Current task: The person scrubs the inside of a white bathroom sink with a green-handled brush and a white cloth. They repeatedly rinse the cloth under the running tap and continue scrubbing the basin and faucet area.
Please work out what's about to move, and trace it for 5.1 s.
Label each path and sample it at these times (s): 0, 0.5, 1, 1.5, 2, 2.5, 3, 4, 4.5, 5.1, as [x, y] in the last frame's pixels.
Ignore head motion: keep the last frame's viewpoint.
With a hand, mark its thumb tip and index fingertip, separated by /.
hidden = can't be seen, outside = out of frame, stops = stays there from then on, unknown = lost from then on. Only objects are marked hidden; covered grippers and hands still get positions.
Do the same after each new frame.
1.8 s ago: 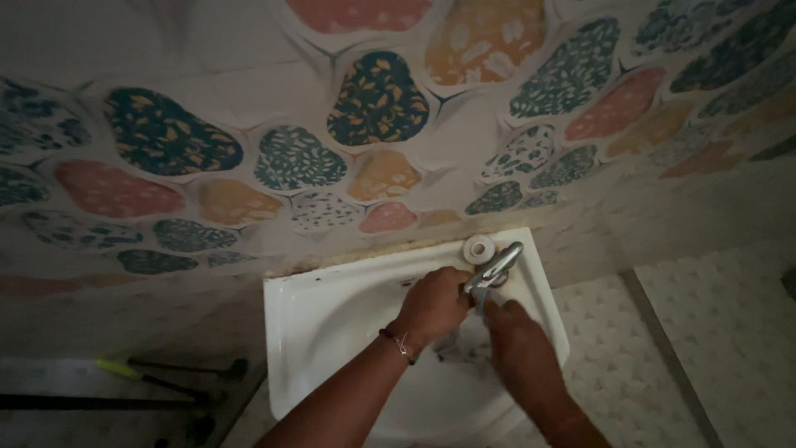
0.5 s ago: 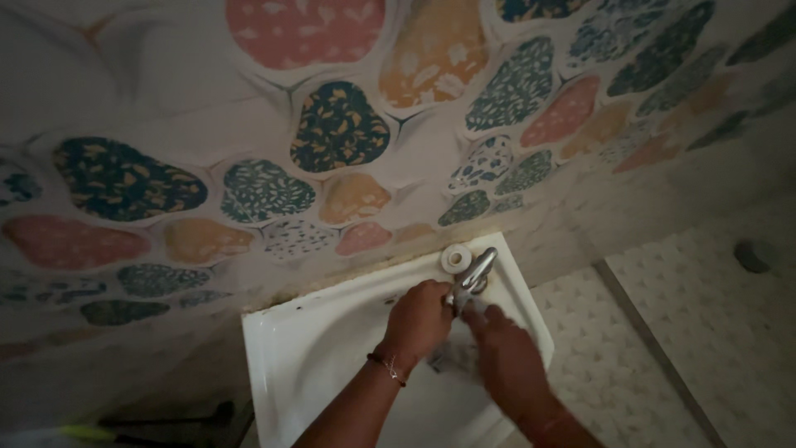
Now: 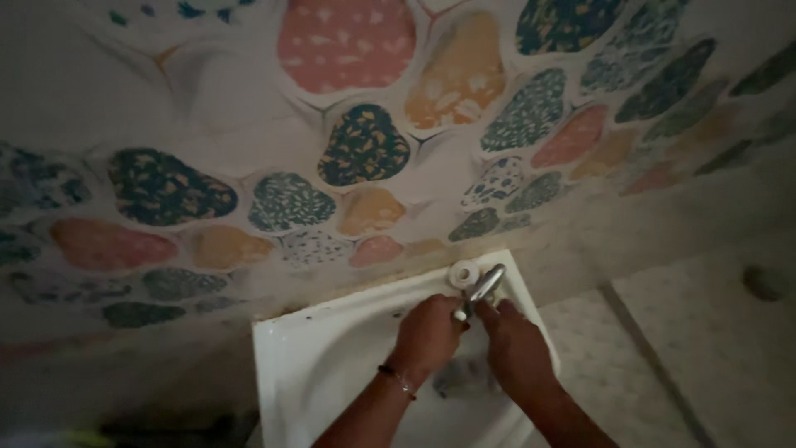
right hand: [498, 337]/[481, 306] [489, 342]/[476, 315] [492, 352]/[471, 317] [492, 338]/[482, 311] [479, 346]/[471, 311] [485, 359]/[476, 327] [488, 346]/[481, 319] [488, 353]/[482, 326] [491, 353]/[487, 320] [487, 357]/[481, 321]

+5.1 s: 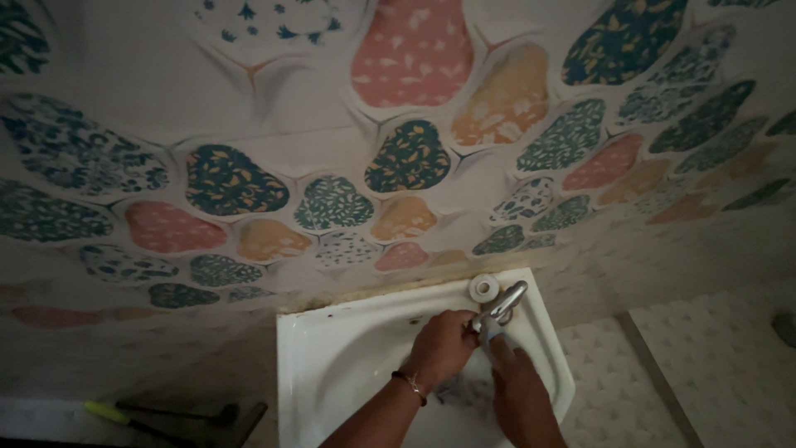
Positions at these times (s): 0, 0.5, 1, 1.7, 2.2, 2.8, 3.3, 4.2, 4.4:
right hand: [501, 371]/[497, 336] [501, 367]/[496, 329] [498, 360]/[496, 321] [506, 349]/[497, 308] [505, 351]/[488, 315] [509, 351]/[491, 318] [510, 360]/[494, 324] [497, 349]/[481, 317] [506, 346]/[488, 313]

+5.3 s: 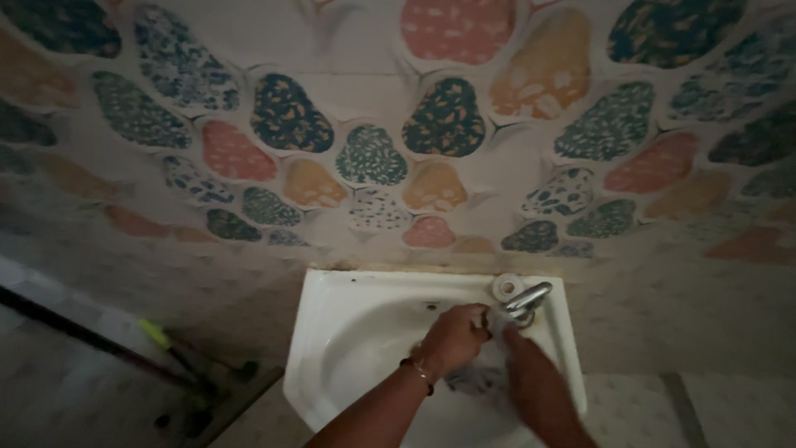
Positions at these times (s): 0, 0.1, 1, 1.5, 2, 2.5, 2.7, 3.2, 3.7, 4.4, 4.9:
white cloth: [483, 366] [488, 369] [494, 379] [497, 367] [491, 364] [496, 356] [493, 362] [491, 365] [483, 363] stops
left hand: [494, 333]/[491, 323] [495, 333]/[490, 324] [502, 328]/[488, 327] [503, 326]/[489, 328] [505, 324]/[489, 327] [502, 322]/[489, 325] [503, 321]/[488, 323] [503, 320]/[490, 323] [496, 326]/[492, 322] [495, 330]/[496, 324] [493, 332]/[490, 322]
right hand: [519, 358]/[511, 321] [528, 355]/[521, 318] [530, 367]/[545, 333] [518, 351]/[533, 323] [513, 348]/[521, 324] [513, 339]/[517, 320] [510, 348]/[512, 324] [494, 359]/[510, 321] [524, 367]/[510, 324] [521, 359]/[510, 322] [524, 354]/[513, 312]

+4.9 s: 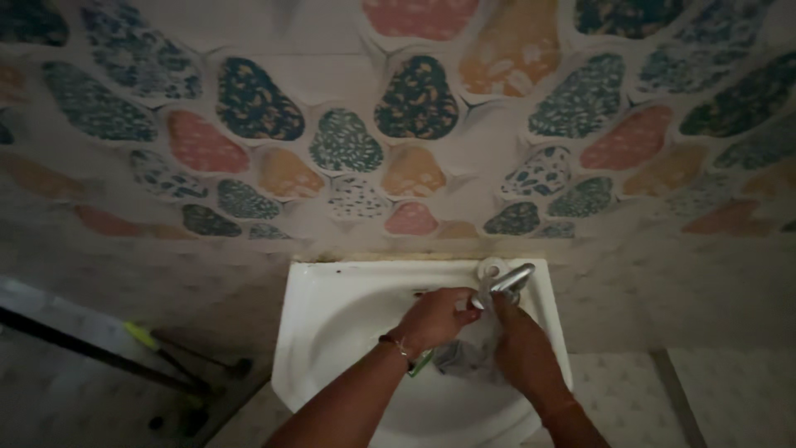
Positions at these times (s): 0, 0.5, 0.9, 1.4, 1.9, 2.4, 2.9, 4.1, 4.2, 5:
white cloth: [470, 348] [469, 345] [469, 345] [474, 346] [471, 350] [458, 332] [437, 359] [476, 340] [473, 341] [467, 333]
left hand: [477, 317]/[474, 307] [481, 315]/[479, 303] [480, 315]/[479, 304] [480, 316]/[480, 303] [475, 324]/[478, 306] [466, 347]/[472, 332] [435, 313]/[415, 335] [470, 323]/[467, 299] [473, 317]/[464, 297] [471, 330]/[467, 308]
right hand: [508, 336]/[496, 296] [505, 348]/[494, 306] [503, 349]/[495, 310] [508, 341]/[502, 299] [499, 359]/[493, 327] [471, 364]/[468, 339] [489, 277]/[523, 275] [467, 351]/[475, 334] [460, 353]/[470, 335] [479, 318]/[468, 316]

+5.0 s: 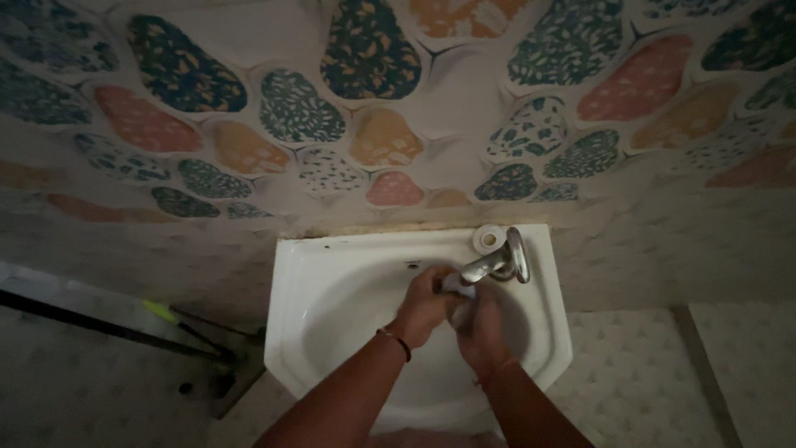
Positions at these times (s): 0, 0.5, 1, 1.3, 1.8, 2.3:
left hand: [463, 296]/[460, 273] [459, 297]/[459, 278] [444, 294]/[458, 275] [457, 304]/[458, 275] [442, 291]/[452, 281] [438, 280]/[445, 267]
right hand: [474, 282]/[462, 280] [469, 280]/[456, 272] [453, 302]/[447, 280] [467, 283]/[458, 272] stops

